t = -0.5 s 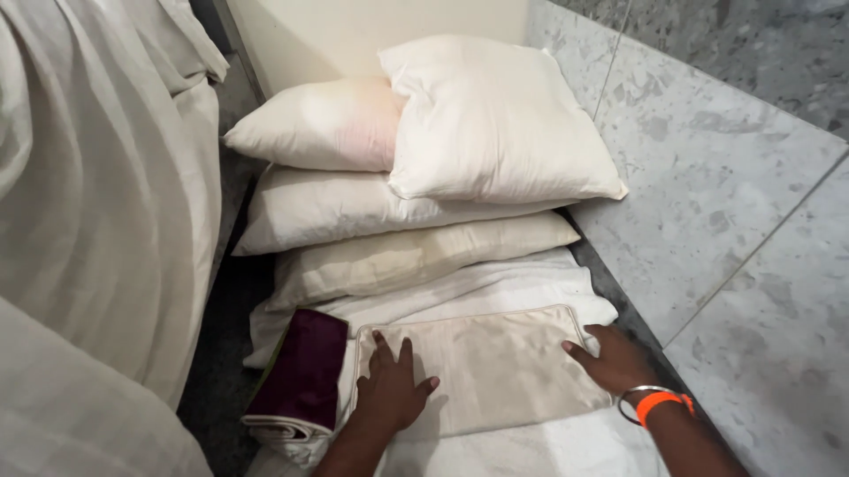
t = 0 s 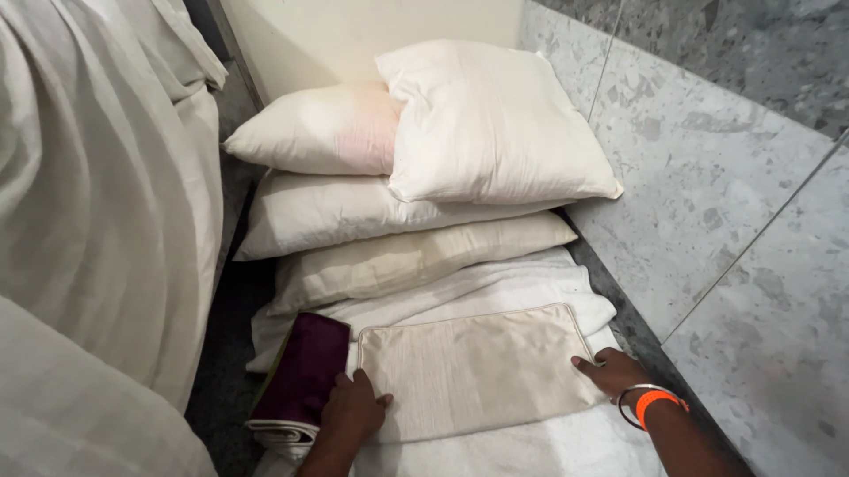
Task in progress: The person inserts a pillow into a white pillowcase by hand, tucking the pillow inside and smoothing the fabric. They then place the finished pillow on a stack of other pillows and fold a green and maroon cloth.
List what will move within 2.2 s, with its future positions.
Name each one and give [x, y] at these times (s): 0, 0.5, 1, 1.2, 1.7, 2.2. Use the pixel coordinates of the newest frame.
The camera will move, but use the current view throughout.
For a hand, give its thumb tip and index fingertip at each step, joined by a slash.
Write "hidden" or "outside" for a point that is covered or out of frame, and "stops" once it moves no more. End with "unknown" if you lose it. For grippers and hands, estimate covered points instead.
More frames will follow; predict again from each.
beige satin cushion cover: [478, 372] [485, 371] [499, 390] [497, 389] [480, 390] [467, 392]
left hand: [393, 394]/[362, 375] [381, 402]/[361, 382] [394, 411]/[376, 405] [394, 399]/[378, 402] [392, 391]/[383, 396] [392, 388]/[378, 374]
right hand: [572, 359]/[598, 362] [587, 362]/[600, 368] [600, 370]/[622, 381] [597, 358]/[602, 361] [556, 336]/[551, 316] [504, 346]/[499, 314]

